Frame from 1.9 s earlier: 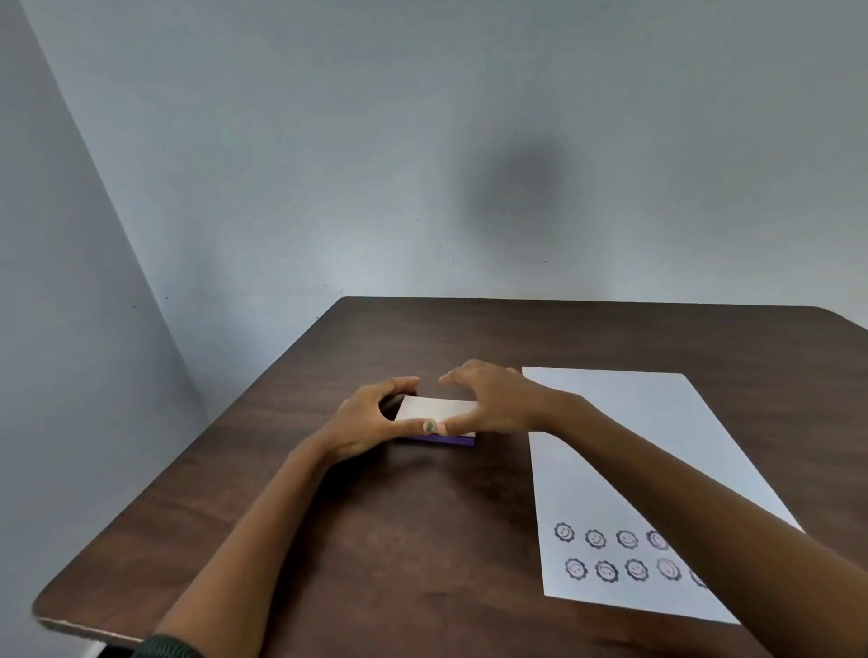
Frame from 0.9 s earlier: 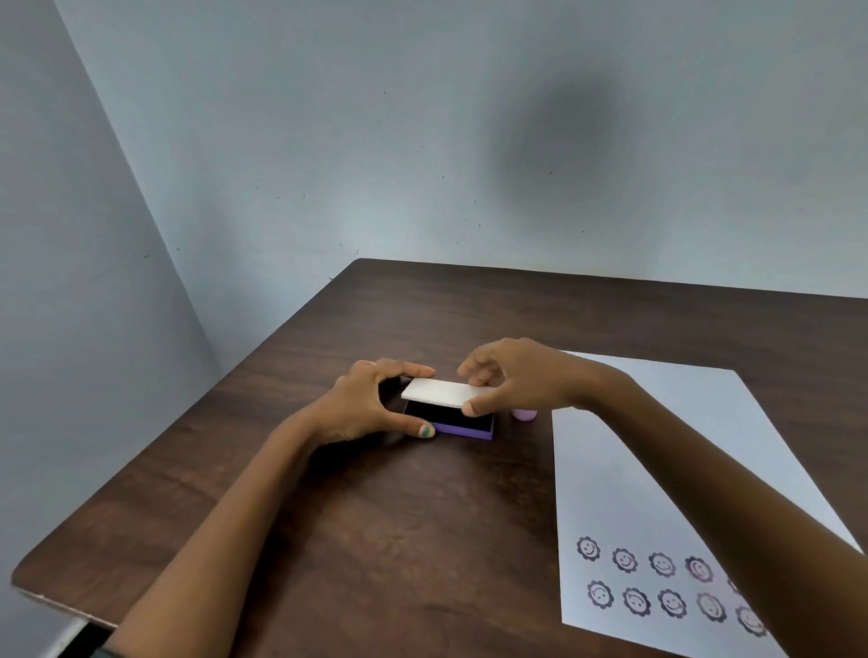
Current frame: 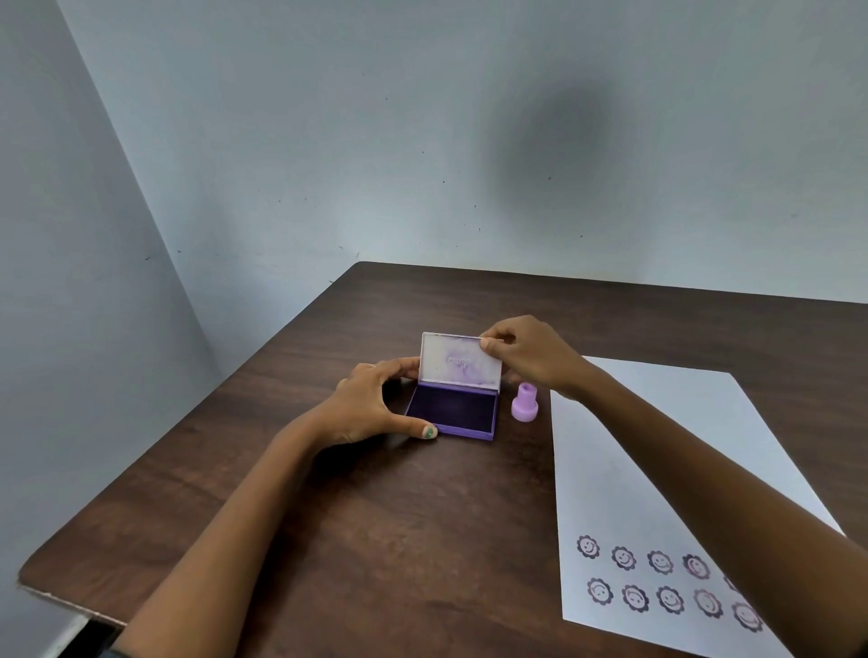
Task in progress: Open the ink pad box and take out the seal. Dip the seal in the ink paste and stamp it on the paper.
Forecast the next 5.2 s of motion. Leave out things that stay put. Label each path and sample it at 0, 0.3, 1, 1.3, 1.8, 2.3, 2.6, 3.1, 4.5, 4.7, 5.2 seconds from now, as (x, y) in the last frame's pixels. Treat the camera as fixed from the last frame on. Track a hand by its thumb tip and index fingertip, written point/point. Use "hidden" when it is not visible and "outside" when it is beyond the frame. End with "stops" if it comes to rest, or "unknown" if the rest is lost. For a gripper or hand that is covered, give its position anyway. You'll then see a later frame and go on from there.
small pink stamp: (525, 400) (525, 400) (525, 400) (525, 400) (552, 362) (557, 347) (551, 347) (570, 336) (469, 382) (434, 379) (425, 397)
stamp cap with yellow smiley: (523, 415) (523, 415) (523, 415) (523, 417) (539, 361) (546, 344) (540, 343) (542, 414) (532, 425) stops
left hand: (439, 429)/(433, 360) (436, 430)/(425, 354) (438, 432)/(429, 356) (456, 398)/(433, 336) (542, 389)/(534, 346) (549, 358)/(545, 322) (544, 352)/(537, 321) (555, 412)/(554, 395) (417, 433)/(425, 371) stops
right hand: (480, 339)/(479, 350) (478, 344)/(493, 369) (490, 342)/(489, 351) (504, 402)/(503, 391) (559, 363)/(547, 345) (573, 346)/(547, 335) (567, 349)/(552, 333) (587, 340)/(577, 323) (465, 372)/(466, 351) (423, 379)/(432, 357) (411, 397)/(421, 382)

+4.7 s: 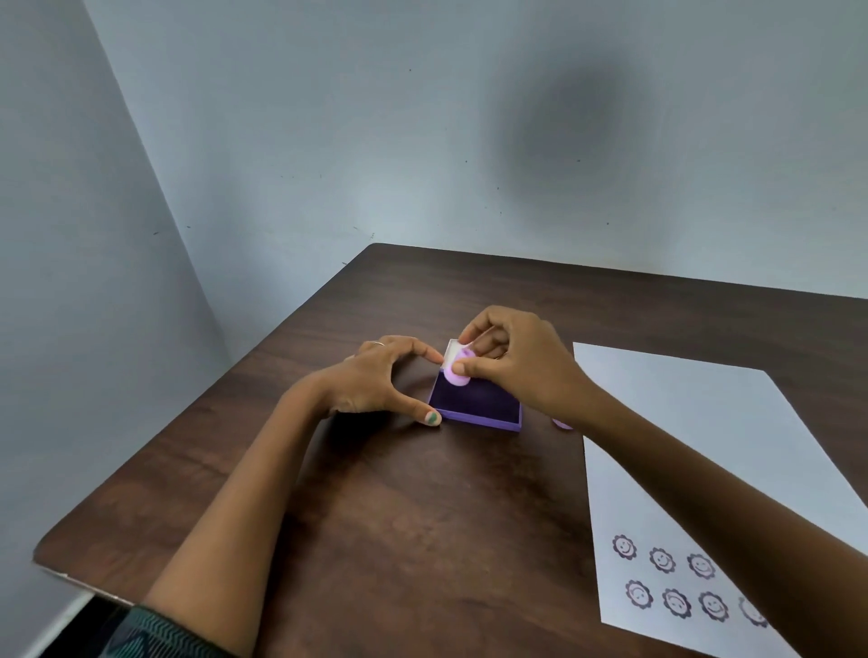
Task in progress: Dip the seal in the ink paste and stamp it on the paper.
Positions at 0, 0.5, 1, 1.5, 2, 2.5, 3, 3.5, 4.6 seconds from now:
small pink stamp: (460, 366) (449, 384) (446, 387) (445, 389) (444, 388) (445, 386) (446, 387) (445, 387) (497, 341)
right hand: (449, 366)/(459, 343) (435, 384)/(446, 369) (446, 386)/(440, 360) (444, 385)/(439, 370) (444, 379)/(438, 366) (441, 373)/(438, 363) (442, 374)/(438, 361) (442, 378)/(440, 367) (517, 345)/(495, 331)

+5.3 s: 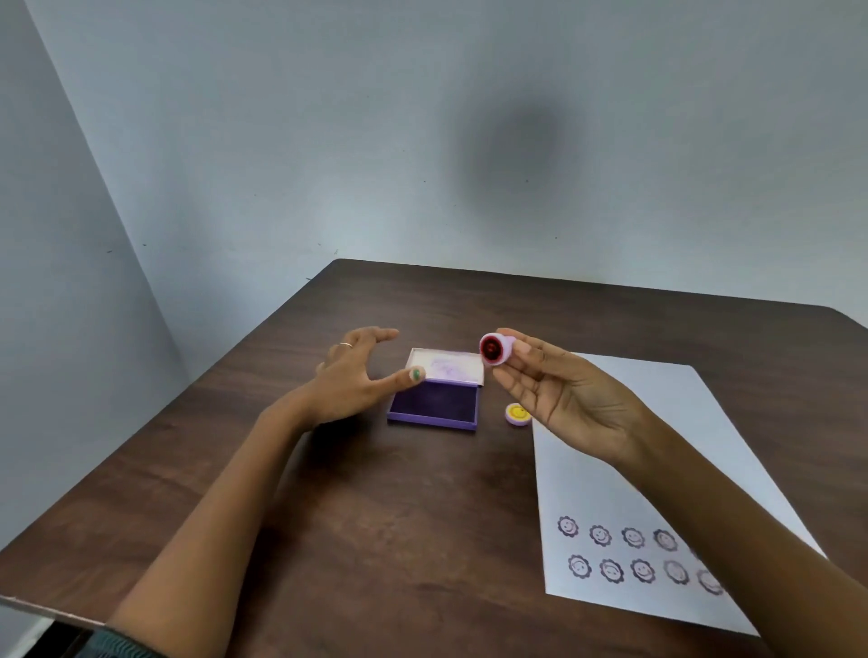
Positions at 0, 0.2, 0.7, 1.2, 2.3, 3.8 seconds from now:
small pink stamp: (496, 349) (602, 348) (704, 354) (667, 386) (687, 517) (683, 522)
left hand: (419, 370)/(400, 331) (459, 369)/(442, 329) (665, 528)/(641, 431) (616, 530)/(610, 424) (609, 536)/(598, 430) (607, 537)/(597, 431)
right hand: (517, 351)/(495, 335) (625, 346)/(607, 332) (727, 350)/(712, 340) (690, 373)/(673, 364) (670, 508)/(673, 482) (663, 512)/(673, 491)

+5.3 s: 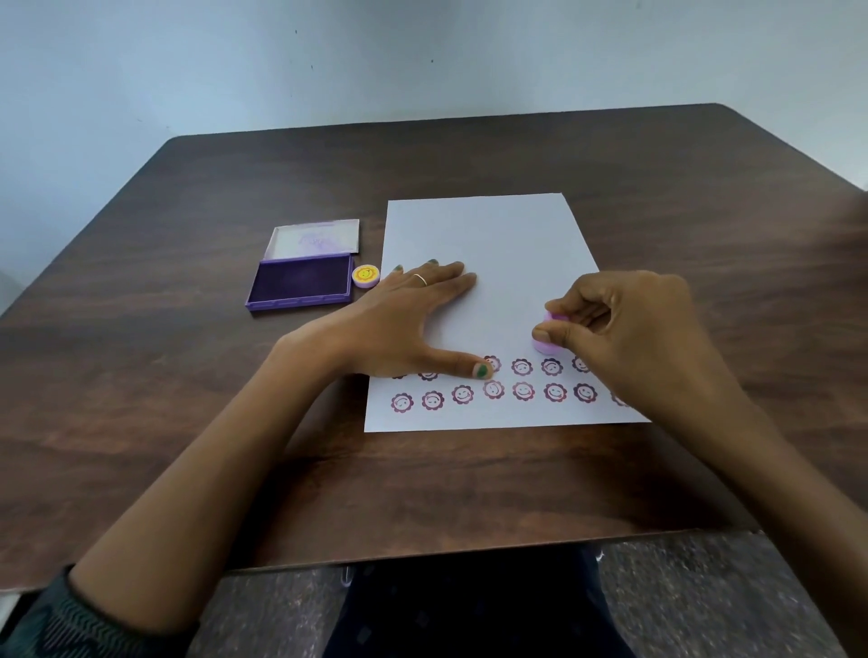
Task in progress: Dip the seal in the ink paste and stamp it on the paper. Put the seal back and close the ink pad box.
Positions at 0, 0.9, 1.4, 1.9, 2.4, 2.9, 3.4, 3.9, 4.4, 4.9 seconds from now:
small pink stamp: (549, 336) (627, 275) (497, 203) (414, 187) (431, 204) (413, 184) (398, 186) (394, 187) (392, 188) (387, 216)
stamp cap with yellow smiley: (366, 275) (366, 275) (366, 275) (366, 275) (360, 271) (368, 180) (378, 186) (380, 188) (377, 190) (385, 231)
left hand: (480, 367)/(476, 270) (483, 366)/(476, 269) (435, 268)/(419, 212) (387, 271)/(375, 242) (375, 265)/(368, 256) (369, 183)/(367, 170) (376, 192)/(374, 174) (378, 196)/(369, 173) (383, 196)/(373, 175) (315, 249)/(288, 194)
right hand: (529, 331)/(544, 310) (657, 256)/(633, 264) (515, 181)/(510, 183) (422, 167)/(422, 166) (440, 187)/(443, 186) (430, 174)/(423, 174) (418, 179)/(406, 170) (412, 183)/(404, 167) (406, 182)/(401, 162) (389, 199)/(394, 179)

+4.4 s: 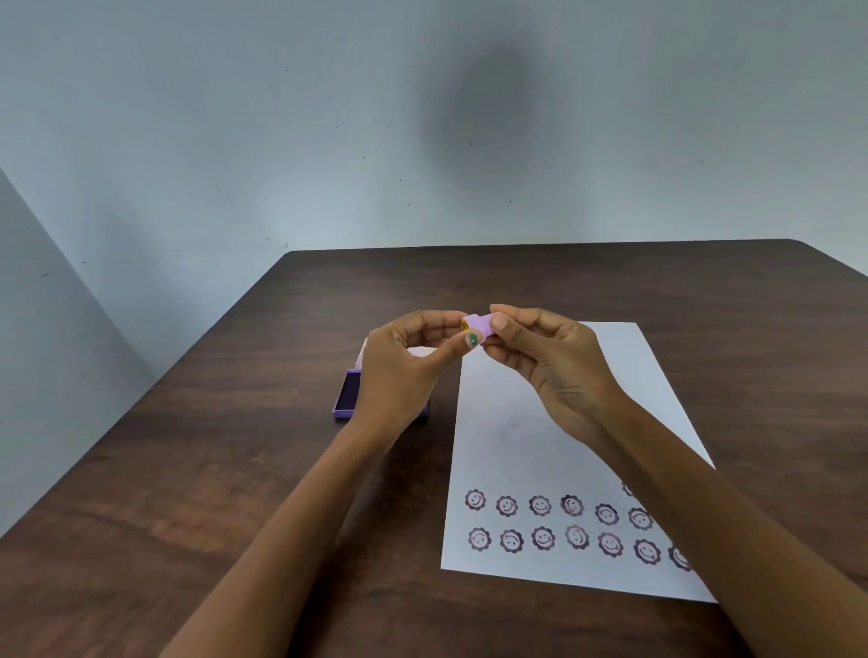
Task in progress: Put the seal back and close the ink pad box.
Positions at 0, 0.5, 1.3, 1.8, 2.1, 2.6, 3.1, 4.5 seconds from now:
small pink stamp: (483, 327) (475, 346) (477, 360) stops
stamp cap with yellow smiley: (468, 326) (469, 357) (477, 368) stops
left hand: (474, 332)/(465, 312) (408, 374)/(387, 318) (370, 418)/(351, 368) (371, 413)/(351, 366) (371, 412)/(351, 365) (372, 413)/(347, 344) (369, 415)/(359, 363) (364, 412)/(356, 358)
right hand: (495, 322)/(491, 304) (476, 331)/(480, 313) (411, 326)/(411, 325) (420, 324)/(421, 328) (419, 319)/(416, 320) (400, 316)/(392, 318) (399, 376)/(387, 373) (398, 425)/(381, 355)

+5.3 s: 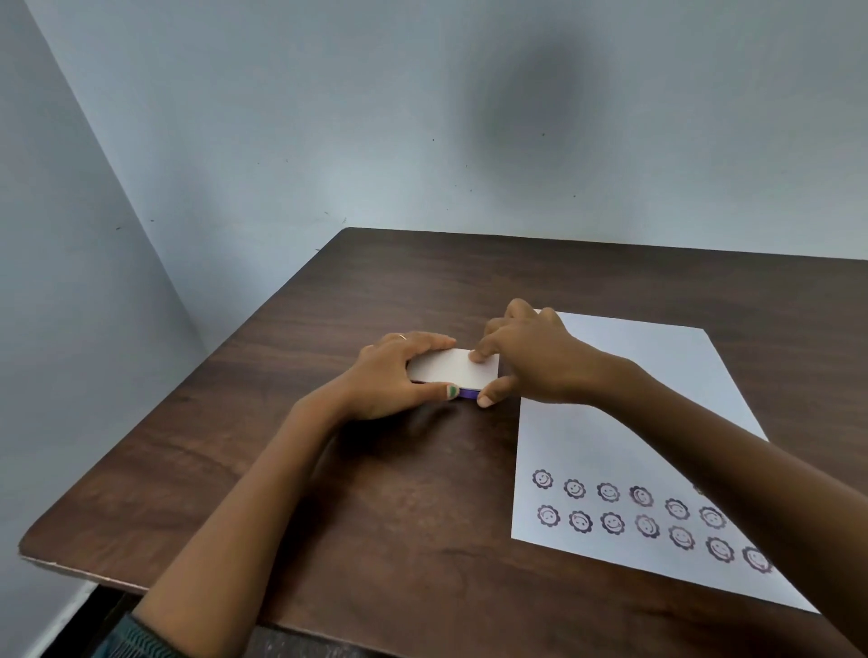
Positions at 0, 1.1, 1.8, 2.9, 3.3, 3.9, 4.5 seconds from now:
purple ink pad box with white lid: (454, 373) (462, 357) stops
small pink stamp: (539, 348) (539, 348) (539, 348) (539, 348) (612, 366) (546, 379) (548, 378)
white paper sheet with stamp marks: (635, 433) (635, 433) (644, 423) (746, 434) stops
left hand: (457, 386)/(455, 333) (483, 353)/(431, 304) (499, 381)/(475, 325) (500, 384)/(474, 328) (499, 383)/(473, 330) (500, 384)/(472, 334) (503, 375)/(474, 329)
right hand: (470, 393)/(464, 345) (573, 343)/(587, 310) (561, 444)/(588, 335) (619, 373)/(634, 318) (611, 338)/(609, 350) (547, 350)/(539, 348) (543, 350)/(542, 342)

